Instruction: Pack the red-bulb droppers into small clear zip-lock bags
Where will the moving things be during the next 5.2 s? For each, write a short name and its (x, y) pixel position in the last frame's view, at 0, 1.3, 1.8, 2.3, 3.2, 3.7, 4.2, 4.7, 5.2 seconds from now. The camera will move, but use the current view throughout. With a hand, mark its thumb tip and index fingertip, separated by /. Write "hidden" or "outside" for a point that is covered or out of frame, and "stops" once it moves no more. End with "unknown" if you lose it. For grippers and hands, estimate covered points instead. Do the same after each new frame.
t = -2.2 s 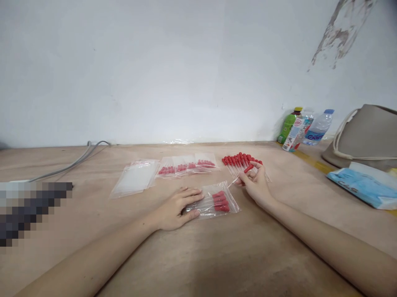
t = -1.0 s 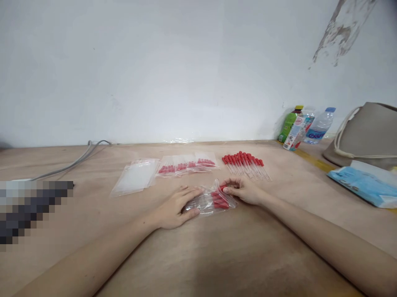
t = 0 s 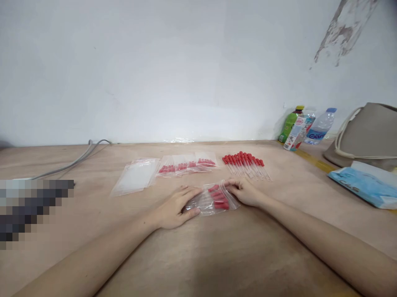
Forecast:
clear zip-lock bag: (211, 200) (208, 161) stops
clear zip-lock bag: hidden (135, 175) (138, 172) (157, 180) (215, 205) (213, 203) (214, 204) (215, 203) (217, 204)
red-bulb dropper: hidden hidden hidden (233, 168) (244, 183) (231, 193) (221, 199) (217, 210) (217, 210)
left hand: (199, 211)/(206, 191) (179, 181)/(178, 175) (144, 173)/(133, 172) unknown
right hand: (224, 187)/(223, 190) (215, 163)/(216, 162) (233, 162)/(233, 164) (234, 161)/(234, 163) (241, 177)/(249, 173) (239, 196)/(239, 191) (232, 198)/(230, 197) (233, 189)/(230, 192) (225, 166)/(227, 163)

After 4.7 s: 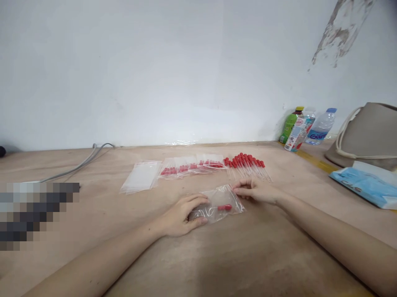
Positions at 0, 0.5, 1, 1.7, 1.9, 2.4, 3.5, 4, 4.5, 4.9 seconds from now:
red-bulb dropper: hidden (234, 168) (240, 169) (230, 196) (229, 199) (218, 206) stops
red-bulb dropper: hidden hidden hidden hidden hidden (230, 168) (247, 174) (233, 192) (220, 199) (217, 203)
right hand: (234, 190)/(232, 194) (226, 167)/(228, 164) (237, 169)/(240, 153) (239, 189)/(240, 188) (239, 201)/(236, 199) (235, 201)/(229, 198) (243, 169)/(249, 151) (239, 184)/(242, 181) (232, 198)/(230, 194) (239, 180)/(239, 180)

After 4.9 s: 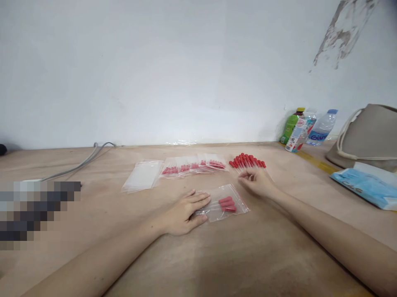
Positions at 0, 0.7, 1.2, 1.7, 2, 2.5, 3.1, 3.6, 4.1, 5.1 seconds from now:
red-bulb dropper: (236, 169) (237, 162) (239, 184) (227, 195) (220, 198) stops
red-bulb dropper: hidden hidden hidden hidden hidden hidden hidden (241, 166) (245, 163) (236, 184)
right hand: (240, 180)/(240, 181) (236, 160)/(237, 162) (243, 177)/(246, 177) (238, 194)/(232, 195) (230, 190)/(230, 194) (232, 191)/(231, 196) (230, 192)/(235, 192) (239, 168)/(241, 168) (241, 160)/(243, 156) (241, 177)/(244, 176)

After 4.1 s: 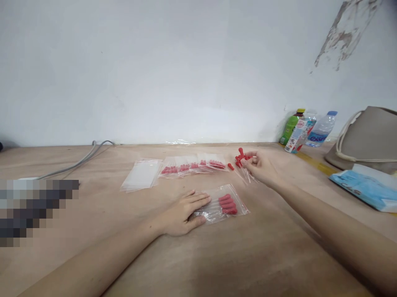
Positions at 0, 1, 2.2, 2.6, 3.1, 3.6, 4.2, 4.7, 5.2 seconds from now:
clear zip-lock bag: hidden (220, 203) (219, 204) (231, 178) (211, 162) stops
clear zip-lock bag: hidden hidden (142, 174) (142, 174) (141, 173) (143, 171) (209, 204) stops
red-bulb dropper: (244, 163) (236, 184) (215, 196) hidden hidden hidden hidden hidden hidden
red-bulb dropper: (235, 172) (235, 172) (235, 172) (235, 173) (235, 173) (234, 173) (245, 181) (240, 183) (229, 197)
right hand: (241, 161)/(243, 157) (240, 178)/(244, 177) (227, 187)/(227, 190) (239, 166)/(238, 167) (221, 160)/(219, 159) (232, 172)/(232, 169) (243, 175)/(251, 161) (239, 179)/(246, 174) (232, 200)/(237, 195)

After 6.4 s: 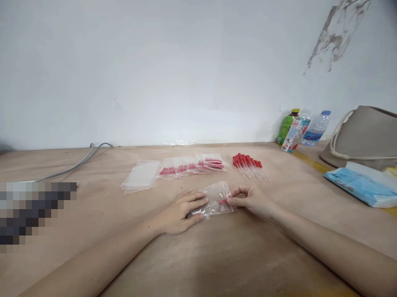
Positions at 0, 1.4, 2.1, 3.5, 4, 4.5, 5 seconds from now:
red-bulb dropper: hidden hidden (241, 166) (233, 193) (218, 203) stops
right hand: (228, 199)/(231, 198) (234, 190)/(236, 193) (237, 164)/(241, 163) (239, 197)/(237, 193) (236, 194)/(233, 197) (236, 164)/(238, 163) (244, 162)/(249, 161)

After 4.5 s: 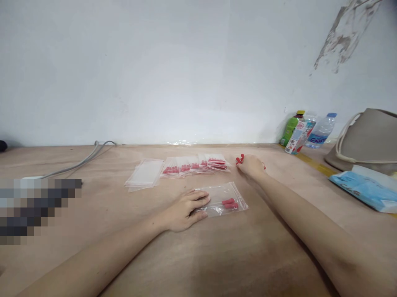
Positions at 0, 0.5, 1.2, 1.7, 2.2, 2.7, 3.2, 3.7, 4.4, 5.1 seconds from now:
red-bulb dropper: (244, 166) (250, 167) (234, 193) (220, 198) stops
red-bulb dropper: hidden hidden hidden hidden (244, 168) (242, 165) (246, 179) (224, 195) (218, 198) (218, 198)
right hand: (239, 164)/(241, 164) (247, 163)/(252, 161) (242, 194)/(238, 192) (231, 195)/(229, 198) (240, 167)/(242, 167) (240, 161)/(242, 163) (246, 172)/(252, 168) (235, 192)/(232, 194) (244, 168)/(246, 169) (245, 157)/(248, 157)

